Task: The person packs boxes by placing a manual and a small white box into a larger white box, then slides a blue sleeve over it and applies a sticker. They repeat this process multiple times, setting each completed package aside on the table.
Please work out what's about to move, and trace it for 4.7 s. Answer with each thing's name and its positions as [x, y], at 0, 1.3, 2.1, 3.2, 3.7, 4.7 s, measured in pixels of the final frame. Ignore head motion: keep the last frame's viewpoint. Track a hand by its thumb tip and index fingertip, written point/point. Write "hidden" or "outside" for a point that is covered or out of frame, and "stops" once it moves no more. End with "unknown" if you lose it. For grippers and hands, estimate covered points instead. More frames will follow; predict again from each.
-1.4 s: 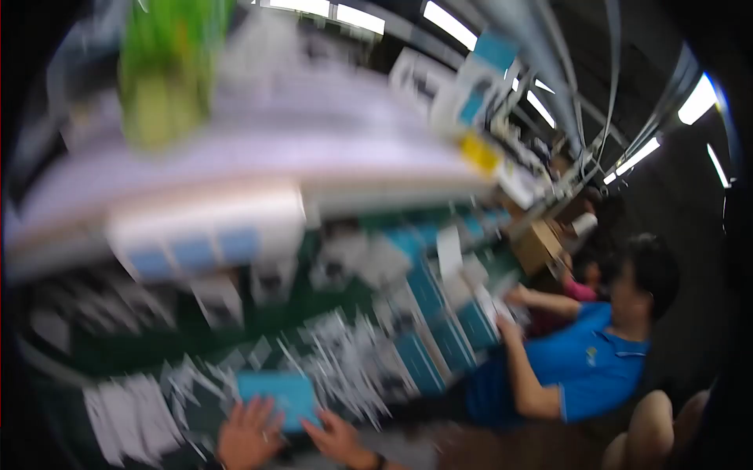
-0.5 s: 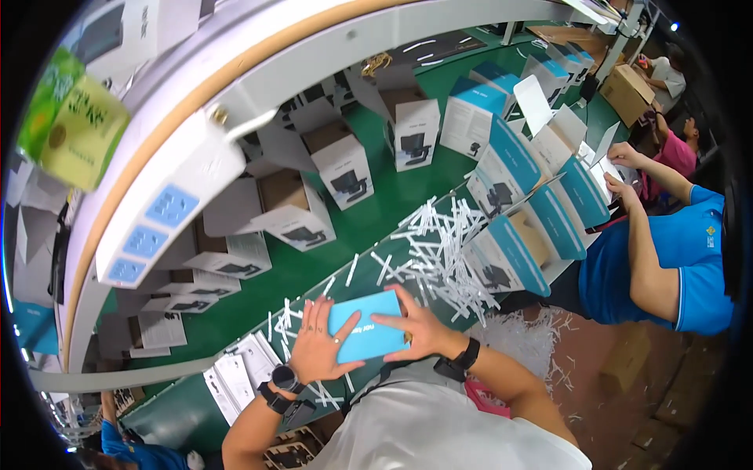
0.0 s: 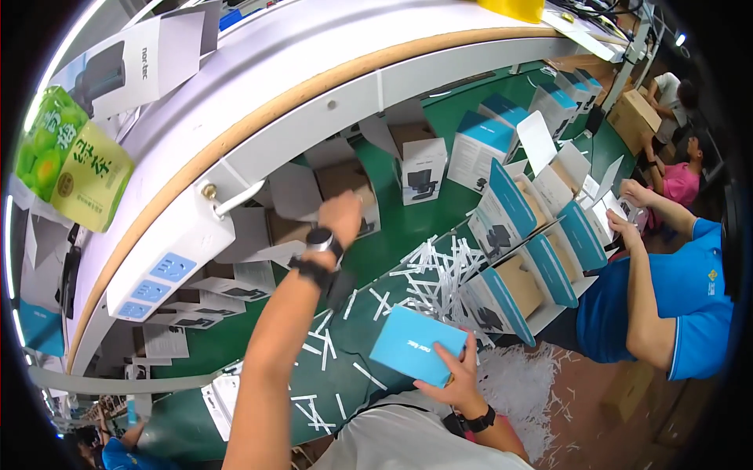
white box with blue lid: [419, 345] [371, 191] stops
white box with blue lid: [347, 200] [377, 332] [333, 367] [329, 361] [335, 360] [319, 382]
small yellow tool: hidden hidden hidden [313, 372] [327, 369] [361, 362]
left hand: [349, 214]/[348, 210] [249, 390]/[240, 391] [316, 407]/[282, 392] [352, 403]/[346, 383] [341, 405]/[337, 382] [322, 414]/[302, 397]
right hand: [416, 386]/[431, 349] [390, 337]/[391, 315] [385, 389]/[378, 360] [305, 374]/[310, 368] [315, 331]/[313, 328] [346, 350]/[359, 356]

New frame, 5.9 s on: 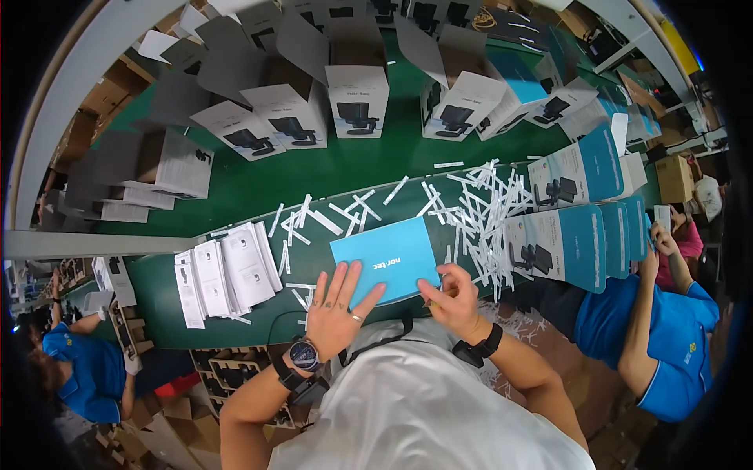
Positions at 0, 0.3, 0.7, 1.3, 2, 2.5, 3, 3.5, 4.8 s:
white box with blue lid: [385, 262] [386, 269] [391, 272] [387, 255] [513, 92] [511, 91] [519, 101] stops
white box with blue lid: [461, 103] [461, 103] [461, 103] [482, 93] [490, 255] [469, 266] [431, 236] [403, 243] [386, 246]
folded white manual: hidden hidden hidden hidden hidden hidden [214, 279] [241, 299] hidden
small yellow tool: [428, 301] [430, 276] [433, 269] [464, 292] [499, 320] [510, 270] hidden hidden [457, 245]
left hand: [361, 307]/[381, 287] [369, 309]/[379, 285] [385, 300]/[371, 241] [388, 284]/[370, 214] [477, 131]/[458, 75] [476, 102]/[473, 85] [221, 279]/[210, 276] [222, 310]/[203, 308] unknown
right hand: [432, 292]/[419, 284] [405, 302]/[405, 250] [405, 295]/[399, 241] [453, 138]/[461, 120] [485, 310]/[489, 310] [495, 270]/[508, 241] [464, 242]/[472, 235] [427, 270]/[441, 257] [442, 236]/[451, 235]

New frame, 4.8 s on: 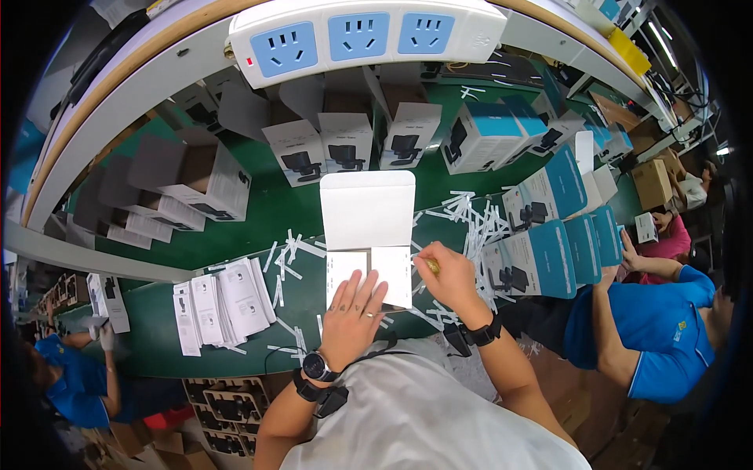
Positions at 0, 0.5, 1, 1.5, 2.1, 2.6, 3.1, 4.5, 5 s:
white box with blue lid: [368, 268] [370, 261] [369, 268] [361, 288] [354, 286] [348, 281] [346, 289] [302, 196] [323, 167]
white box with blue lid: [347, 139] [347, 139] [347, 139] [347, 139] [347, 139] [347, 139] [347, 139] [386, 183] [386, 269]
small yellow tool: [431, 266] [429, 241] [427, 216] [368, 299] [447, 253] [400, 320] [382, 340] hidden [381, 290]
right hand: [417, 259]/[425, 258] [333, 269]/[344, 261] [443, 173]/[404, 200] [358, 304]/[362, 296] [432, 264]/[447, 236] [383, 313]/[382, 302] [379, 330]/[367, 316] [403, 196]/[407, 189] [357, 289]/[368, 276]

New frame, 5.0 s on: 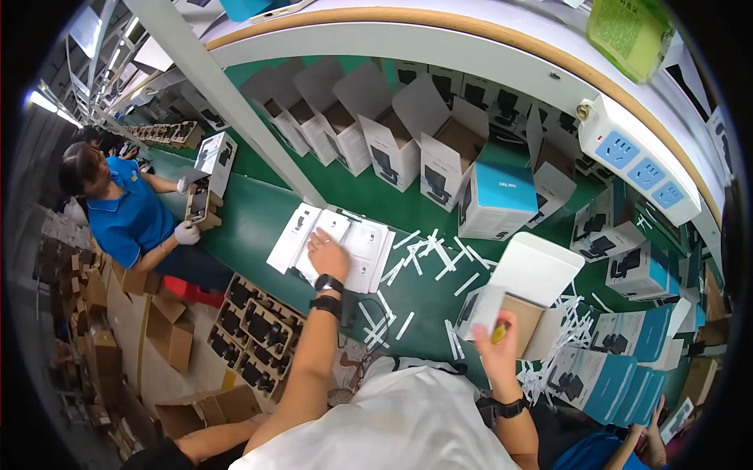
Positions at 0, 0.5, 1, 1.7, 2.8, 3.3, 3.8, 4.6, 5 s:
white box with blue lid: [513, 320] [506, 320] [480, 317] [499, 328] [499, 323] [491, 326] [478, 333] [473, 321] [467, 313]
folded white manual: [324, 244] [368, 250] [446, 302] hidden hidden hidden hidden hidden hidden
small yellow tool: [500, 333] [557, 362] [507, 361] hidden [483, 314] [574, 327] [482, 345] [540, 380] [491, 370]
left hand: [332, 244]/[317, 229] [354, 248]/[340, 229] [443, 315]/[444, 319] [471, 374]/[501, 345] [459, 367]/[470, 359] [465, 375]/[493, 348] [455, 366]/[464, 344] [457, 352]/[465, 321] [436, 338]/[449, 302]
right hand: [485, 320]/[496, 315] [545, 352]/[562, 337] [478, 366]/[523, 331] [494, 376]/[506, 353] [472, 308]/[487, 310] [609, 301]/[571, 301] [472, 348]/[481, 341] [516, 384]/[541, 378] [472, 354]/[491, 341]

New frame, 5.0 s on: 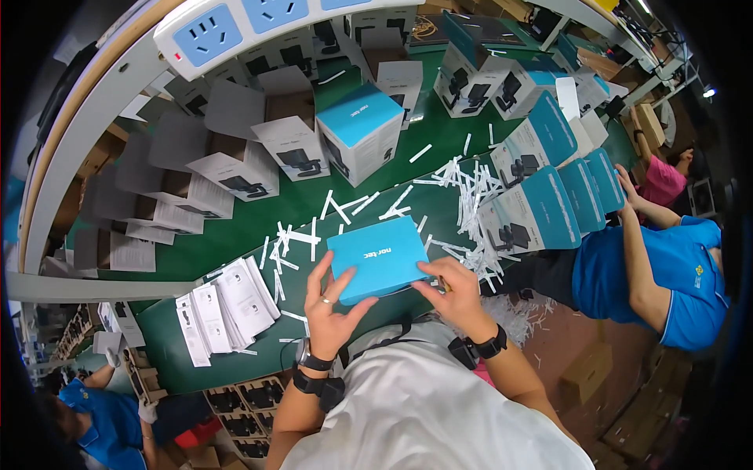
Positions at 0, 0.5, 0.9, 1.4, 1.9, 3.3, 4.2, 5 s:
white box with blue lid: [360, 132] [360, 132] [360, 132] [360, 132] [423, 120] [512, 101] stops
white box with blue lid: [378, 260] [372, 266] [370, 261] [387, 257] [480, 273] [426, 83] [453, 81] [453, 81]
white box with blue lid: [399, 85] [399, 85] [399, 85] [399, 85] [399, 85] [399, 85] [399, 85] [410, 240]
folded white manual: hidden hidden hidden hidden hidden [203, 325] [382, 269] hidden
small yellow tool: [445, 283] hidden hidden hidden hidden hidden [469, 277] hidden
left hand: [375, 303]/[354, 268] [359, 307]/[356, 282] [380, 302]/[384, 272] [362, 296]/[345, 232] [408, 159]/[402, 100] [347, 280]/[351, 252] [367, 291]/[359, 283] [364, 278]/[344, 253]
right hand: [416, 286]/[420, 262] [417, 290]/[419, 273] [409, 299]/[401, 285] [383, 302]/[378, 253] [458, 324]/[478, 281] [429, 96]/[457, 77] [447, 286]/[452, 266] [469, 268]/[466, 256]

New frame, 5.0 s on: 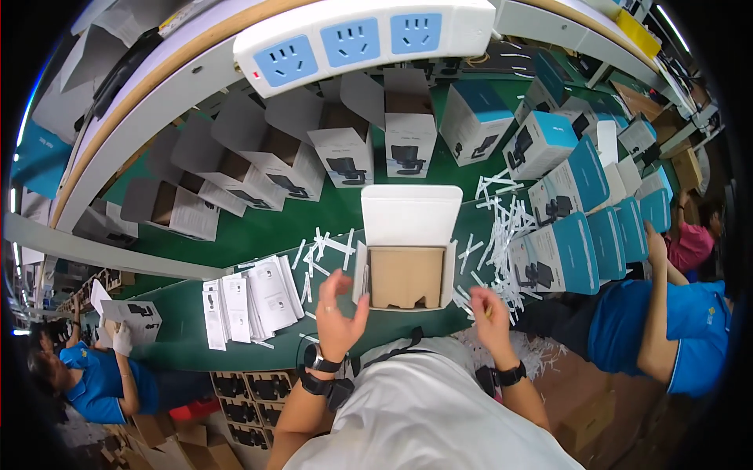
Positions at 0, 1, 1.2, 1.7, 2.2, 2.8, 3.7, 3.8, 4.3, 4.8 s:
white box with blue lid: [406, 270] [403, 266] [409, 262] [412, 266] [403, 282] [400, 282] [380, 271] [377, 273] [358, 266] [381, 297]
small yellow tool: hidden [437, 279] [445, 259] [461, 216] [382, 299] [371, 311] [412, 317] [407, 321] [394, 290] [434, 321]
left hand: [363, 295]/[347, 271] [399, 315]/[408, 288] [396, 319]/[404, 301] [404, 326]/[411, 292] [379, 326]/[376, 303] [371, 324]/[368, 300] [355, 312]/[343, 280] [354, 319]/[342, 278] [371, 308]/[375, 277] [351, 265]/[371, 218]
right hand: [469, 304]/[469, 292] [418, 270]/[427, 268] [361, 265]/[374, 260] [484, 179]/[452, 196] [369, 305]/[373, 297] [357, 315]/[364, 305] [400, 309]/[399, 292] [400, 315]/[396, 296] [374, 314]/[372, 263] [404, 332]/[418, 287]

